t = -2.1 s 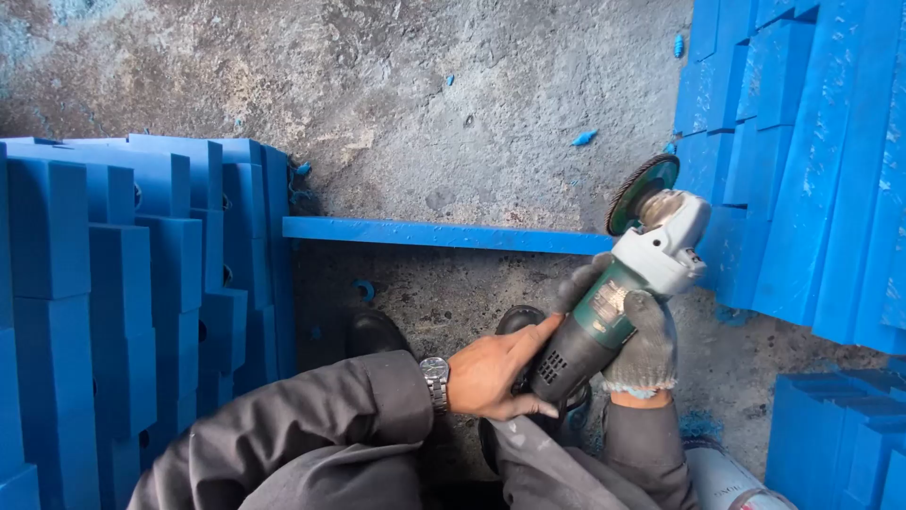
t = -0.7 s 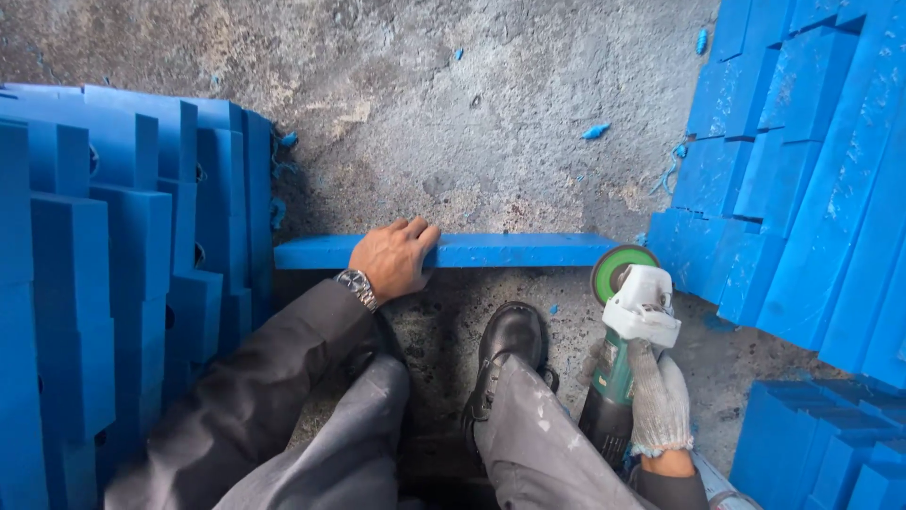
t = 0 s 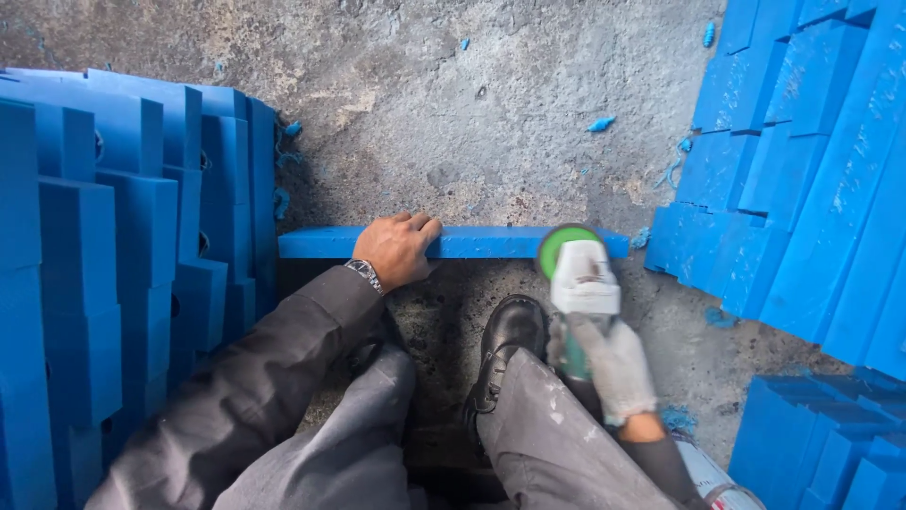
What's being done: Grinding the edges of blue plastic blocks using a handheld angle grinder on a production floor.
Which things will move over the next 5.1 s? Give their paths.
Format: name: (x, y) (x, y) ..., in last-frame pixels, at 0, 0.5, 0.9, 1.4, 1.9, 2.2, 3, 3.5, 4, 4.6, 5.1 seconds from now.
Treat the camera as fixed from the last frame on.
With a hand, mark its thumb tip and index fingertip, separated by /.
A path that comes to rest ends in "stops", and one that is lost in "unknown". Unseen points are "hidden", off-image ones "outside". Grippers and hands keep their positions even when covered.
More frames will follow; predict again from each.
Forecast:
angle grinder with green disc: (583, 319) (595, 324) (638, 340) (636, 342) (629, 335) (544, 312) (581, 303) (557, 299) (560, 301) (595, 305) (543, 298)
long blue plastic block with two holes: (456, 242) (457, 241) (459, 240) (460, 243) (454, 241) (455, 242) (467, 236) (454, 237) (448, 237) (449, 235) (487, 237)
left hand: (438, 259)/(429, 231) (437, 261)/(429, 232) (435, 252)/(433, 227) (435, 257)/(432, 230) (430, 254)/(429, 231) (431, 245)/(426, 229) (355, 250)/(354, 219) (351, 226)/(350, 217) (351, 223)/(348, 217) (349, 222)/(350, 213) (388, 236)/(388, 219)
right hand: (548, 315)/(559, 327) (563, 318)/(575, 334) (644, 328)/(623, 326) (635, 333)/(622, 331) (628, 329)/(617, 329) (509, 319)/(526, 326) (556, 311)/(571, 320) (546, 306)/(559, 309) (545, 310)/(560, 311) (588, 310)/(581, 308) (535, 311)/(536, 304)

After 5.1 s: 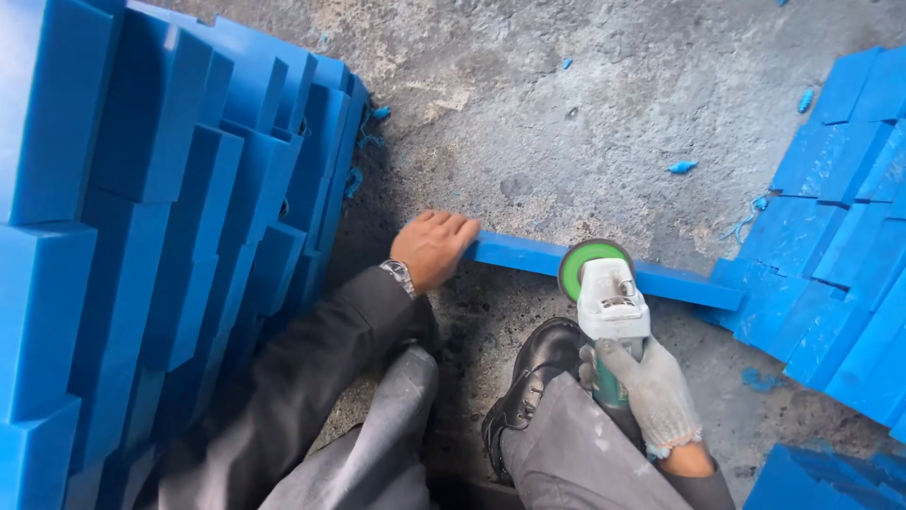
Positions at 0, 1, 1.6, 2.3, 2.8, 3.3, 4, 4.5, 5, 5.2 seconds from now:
angle grinder with green disc: (614, 337) (583, 319) (519, 309) (492, 306) (655, 363) (662, 379) (776, 420) (758, 415) (685, 389) (706, 389)
long blue plastic block with two holes: (578, 265) (597, 265) (586, 264) (592, 266) (588, 274) (582, 278) (731, 115) (673, 92) (662, 94) (670, 91)
left hand: (468, 239)/(471, 222) (441, 243)/(454, 212) (440, 239)/(442, 211) (444, 237)/(444, 212) (424, 249)/(443, 221) (418, 254)/(442, 225) (701, 163)/(749, 18) (634, 191)/(661, 142) (618, 189)/(666, 131) (620, 186)/(673, 132)
right hand: (606, 348)/(602, 341) (543, 328)/(563, 323) (483, 317)/(520, 303) (449, 308)/(494, 291) (654, 361)/(641, 350) (657, 373)/(645, 364) (790, 449)/(811, 397) (766, 453)/(768, 344) (675, 437)/(696, 328) (706, 436)/(690, 332)

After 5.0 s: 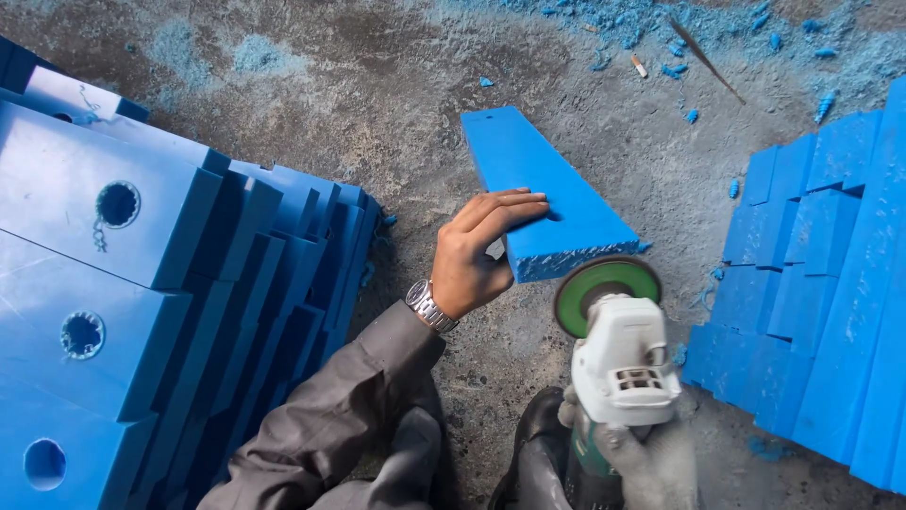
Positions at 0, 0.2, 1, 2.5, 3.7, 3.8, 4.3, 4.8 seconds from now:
angle grinder with green disc: (614, 397) (625, 393) (635, 392) (598, 393) (617, 397) (601, 395) (623, 386) (632, 391)
left hand: (534, 248)/(545, 209) (533, 246)/(548, 209) (532, 251)/(548, 209) (531, 251)/(560, 217) (553, 240)/(573, 221) (546, 236)/(572, 218) (537, 259)/(570, 227) (540, 248)/(570, 212)
right hand: (601, 429)/(626, 351) (616, 421)/(620, 354) (632, 418)/(613, 354) (582, 438)/(597, 383) (591, 443)/(604, 392) (600, 440)/(612, 388) (605, 432)/(610, 349) (613, 428)/(616, 347)

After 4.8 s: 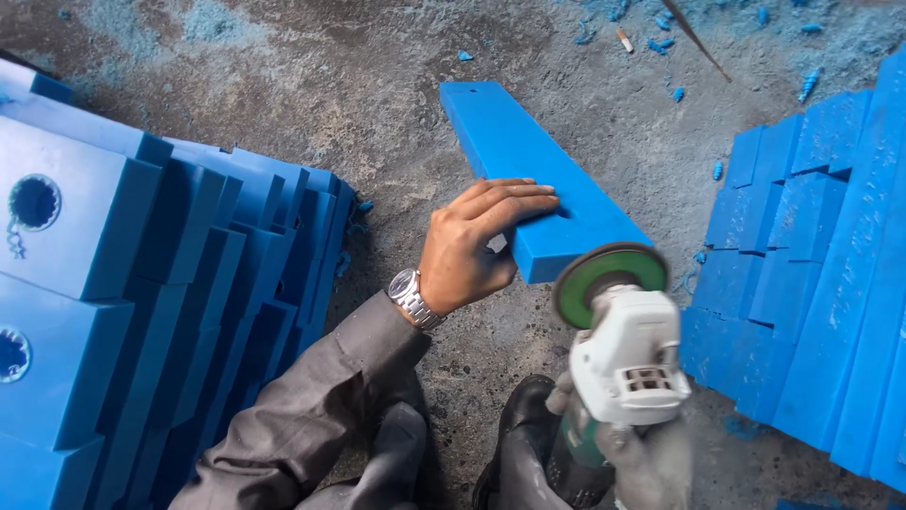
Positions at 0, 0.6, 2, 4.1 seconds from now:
angle grinder with green disc: (620, 388) (587, 388) (648, 391) hidden
long blue plastic block with two holes: (532, 176) (533, 170) (516, 196) (583, 177)
left hand: (524, 240)/(555, 202) (529, 242)/(553, 205) (444, 290)/(422, 269) (555, 208)/(576, 181)
right hand: (602, 431)/(603, 341) (563, 438)/(570, 383) (654, 404)/(659, 381) unknown

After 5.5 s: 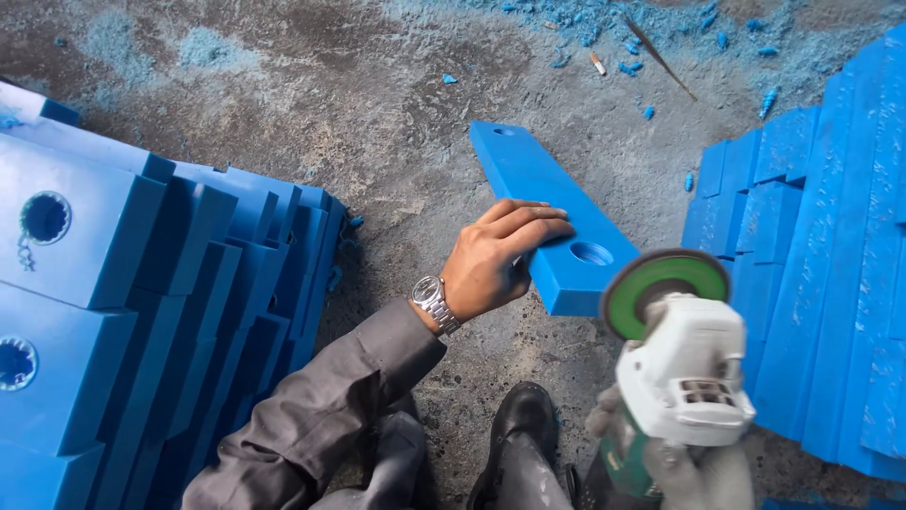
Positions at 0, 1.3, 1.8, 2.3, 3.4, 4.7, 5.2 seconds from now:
angle grinder with green disc: (671, 397) hidden hidden (641, 409) (638, 421) (633, 417) (628, 385)
long blue plastic block with two holes: (552, 205) (540, 208) (536, 246) (470, 255) (501, 327) (499, 319) (495, 321)
left hand: (535, 258)/(568, 226) (523, 240)/(548, 229) (526, 305)/(493, 246) (435, 288)/(430, 304) (457, 334)/(456, 372) (432, 335)/(447, 319) (428, 342)/(435, 315)

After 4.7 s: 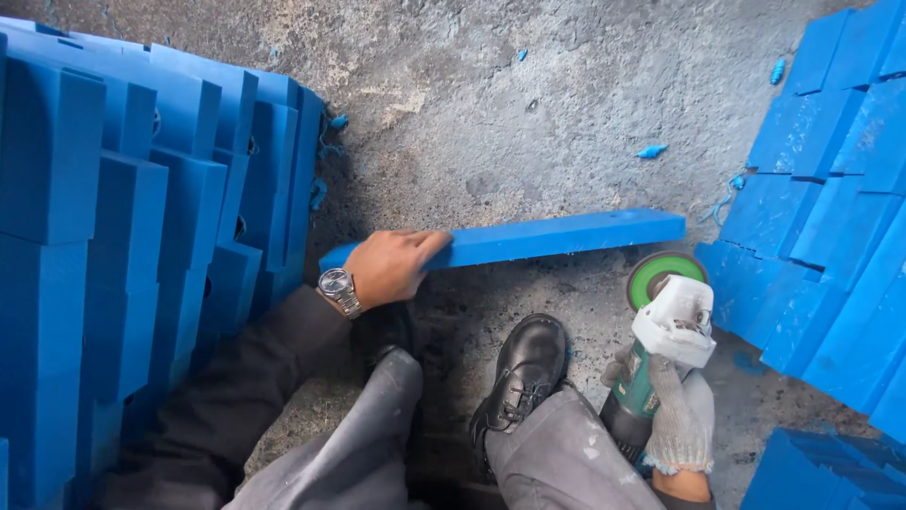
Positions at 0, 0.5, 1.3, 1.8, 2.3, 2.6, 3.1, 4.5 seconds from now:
angle grinder with green disc: (657, 357) (657, 322) (583, 311) (551, 309) (586, 293) (527, 292) (504, 297) (638, 270)
long blue plastic block with two holes: (507, 241) (500, 241) (493, 239) (493, 241) (488, 232) (503, 231) (556, 201) (564, 201)
left hand: (425, 258)/(443, 239) (420, 264)/(428, 233) (420, 263)/(428, 233) (417, 259)/(424, 233) (415, 253)/(417, 230) (368, 252)/(365, 233) (419, 266)/(413, 237) (405, 270)/(417, 234)
right hand: (656, 357)/(645, 344) (645, 314)/(645, 307) (561, 306)/(588, 310) (533, 314)/(560, 307) (556, 292)/(581, 294) (495, 301)/(525, 297) (468, 305)/(502, 298) (629, 258)/(639, 249)

